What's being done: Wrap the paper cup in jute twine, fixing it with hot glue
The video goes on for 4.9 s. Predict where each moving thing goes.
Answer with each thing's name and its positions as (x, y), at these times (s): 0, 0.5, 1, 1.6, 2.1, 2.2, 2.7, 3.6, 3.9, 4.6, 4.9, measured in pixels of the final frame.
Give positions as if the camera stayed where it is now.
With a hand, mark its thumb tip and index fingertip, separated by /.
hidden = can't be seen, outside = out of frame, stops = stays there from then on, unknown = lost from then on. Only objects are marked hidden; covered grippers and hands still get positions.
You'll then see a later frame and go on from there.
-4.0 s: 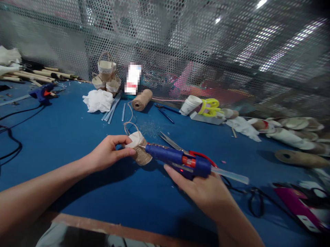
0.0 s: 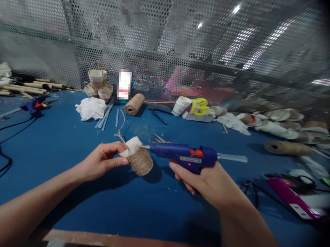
twine-wrapped paper cup: (138, 156) (137, 158) (138, 158) (139, 159) (139, 159) (139, 159) (139, 160) (136, 156) (136, 161) (139, 169) (140, 171)
blue hot glue gun: (187, 155) (179, 163) (182, 159) (185, 153) (188, 152) (189, 152) (188, 152) (180, 132) (171, 130) (179, 138) (179, 138)
left hand: (128, 161)/(123, 163) (130, 159)/(125, 162) (129, 160)/(125, 163) (130, 161)/(123, 164) (128, 162)/(122, 165) (128, 162)/(122, 165) (127, 162)/(123, 165) (129, 159)/(125, 161) (131, 162)/(127, 165) (133, 168)/(127, 167) (134, 170)/(127, 169)
right hand: (169, 163)/(179, 176) (164, 171)/(169, 180) unknown

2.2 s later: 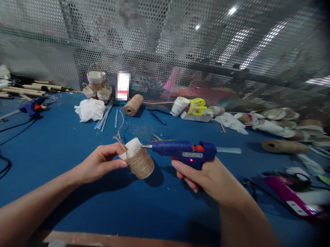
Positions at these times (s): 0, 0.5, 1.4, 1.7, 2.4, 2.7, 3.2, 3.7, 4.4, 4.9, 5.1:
twine-wrapped paper cup: (138, 159) (138, 160) (135, 156) (135, 161) (138, 169) (139, 170) (141, 172) (140, 174) (141, 176) (140, 179) (135, 173)
blue hot glue gun: (187, 152) (186, 152) (178, 132) (170, 129) (177, 138) stops
left hand: (127, 162)/(121, 165) (126, 162)/(122, 166) (128, 159)/(124, 161) (130, 162)/(126, 165) (133, 168)/(126, 167) (134, 170)/(127, 169) (131, 172)/(126, 174) (129, 175)/(127, 176) (128, 176)/(127, 177) (125, 174)/(125, 175) (123, 166)/(126, 162)
right hand: (171, 161)/(183, 179) (171, 160)/(184, 180) (174, 132)/(176, 133) (163, 128)/(164, 131) (144, 146)/(146, 150) (147, 148)/(148, 152) (148, 148)/(150, 153) (148, 150)/(150, 154) (148, 152)/(149, 155) (148, 153)/(153, 157) (148, 153)/(152, 155)

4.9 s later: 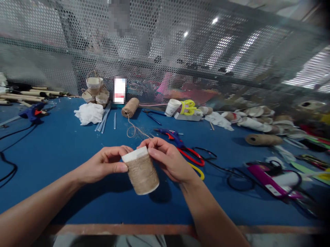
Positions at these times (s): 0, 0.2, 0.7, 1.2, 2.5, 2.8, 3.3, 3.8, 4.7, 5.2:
twine-wrapped paper cup: (141, 171) (137, 166) (133, 168) (135, 171) (132, 175) (133, 174) (134, 175) (134, 175) (139, 168) (133, 153)
blue hot glue gun: (173, 136) (173, 136) (173, 136) (173, 136) (173, 136) (173, 136) (173, 136) (173, 136) (171, 134) (164, 132)
left hand: (129, 167)/(129, 168) (126, 160)/(128, 158) (129, 166)/(125, 161) (124, 162)/(125, 161) (134, 166)/(130, 168) (136, 166)/(130, 166) (139, 172)/(130, 167) (137, 166)/(130, 167) (134, 163)/(127, 165) (129, 151)/(123, 154)
right hand: (147, 149)/(151, 152) (147, 149)/(151, 151) (143, 152)/(145, 154) (146, 152)/(150, 154) (136, 160)/(141, 165) (138, 159)/(141, 164) (140, 160)/(144, 164) (139, 160)/(142, 164) (170, 132)/(172, 131) (159, 146)/(158, 141)

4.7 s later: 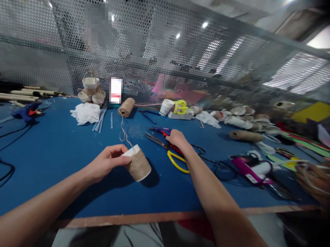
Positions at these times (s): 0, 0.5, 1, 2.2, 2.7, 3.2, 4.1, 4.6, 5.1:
twine-wrapped paper cup: (137, 163) (131, 150) (130, 149) (131, 148) (133, 149) stops
blue hot glue gun: (165, 132) (158, 130) (161, 145) (163, 149) hidden hidden (167, 149) hidden hidden
left hand: (132, 159)/(126, 161) (127, 148)/(122, 152) (127, 147)/(123, 151) (126, 149)/(124, 153) stops
right hand: (164, 131)/(166, 129) (155, 143)/(154, 139) (152, 151)/(154, 158) (156, 159)/(150, 154) unknown

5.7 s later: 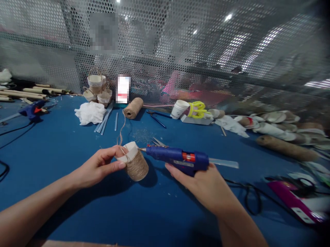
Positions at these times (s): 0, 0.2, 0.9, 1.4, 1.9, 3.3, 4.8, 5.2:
twine-wrapped paper cup: (135, 162) (134, 162) (134, 162) (135, 162) (136, 163) (133, 171) (137, 179) (138, 179)
blue hot glue gun: (180, 159) (181, 161) (175, 166) (181, 162) (180, 156) (169, 140) stops
left hand: (125, 162)/(120, 168) (124, 162)/(120, 168) (127, 161)/(121, 166) (126, 162)/(121, 166) (124, 164)/(120, 168) (129, 169)/(126, 172) (125, 174)/(120, 176) (123, 174)/(119, 178)
right hand: (169, 163)/(162, 163) (168, 166)/(166, 169) (164, 171)/(161, 171) (166, 167)/(166, 169) (167, 166)/(173, 176) (126, 150)/(131, 154) (147, 153)/(147, 154) (147, 154)/(146, 155)

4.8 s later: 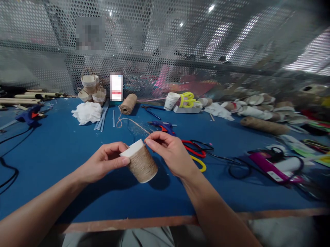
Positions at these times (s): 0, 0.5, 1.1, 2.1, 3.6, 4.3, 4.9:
twine-wrapped paper cup: (140, 162) (141, 162) (142, 167) (132, 167) (138, 165) (137, 153) (137, 155)
blue hot glue gun: (164, 128) (164, 128) (164, 128) (164, 128) (164, 128) (164, 128) (169, 114)
left hand: (129, 159)/(125, 162) (128, 159)/(124, 163) (125, 161)/(126, 161) (135, 161)/(130, 163) (136, 164)/(129, 163) (131, 153)/(126, 156) (131, 154)/(125, 157)
right hand: (147, 140)/(146, 142) (146, 141)/(146, 143) (148, 145)/(153, 145) (140, 155)/(143, 157) (137, 148)/(134, 147) (165, 123)/(166, 121) (166, 126)/(167, 123)

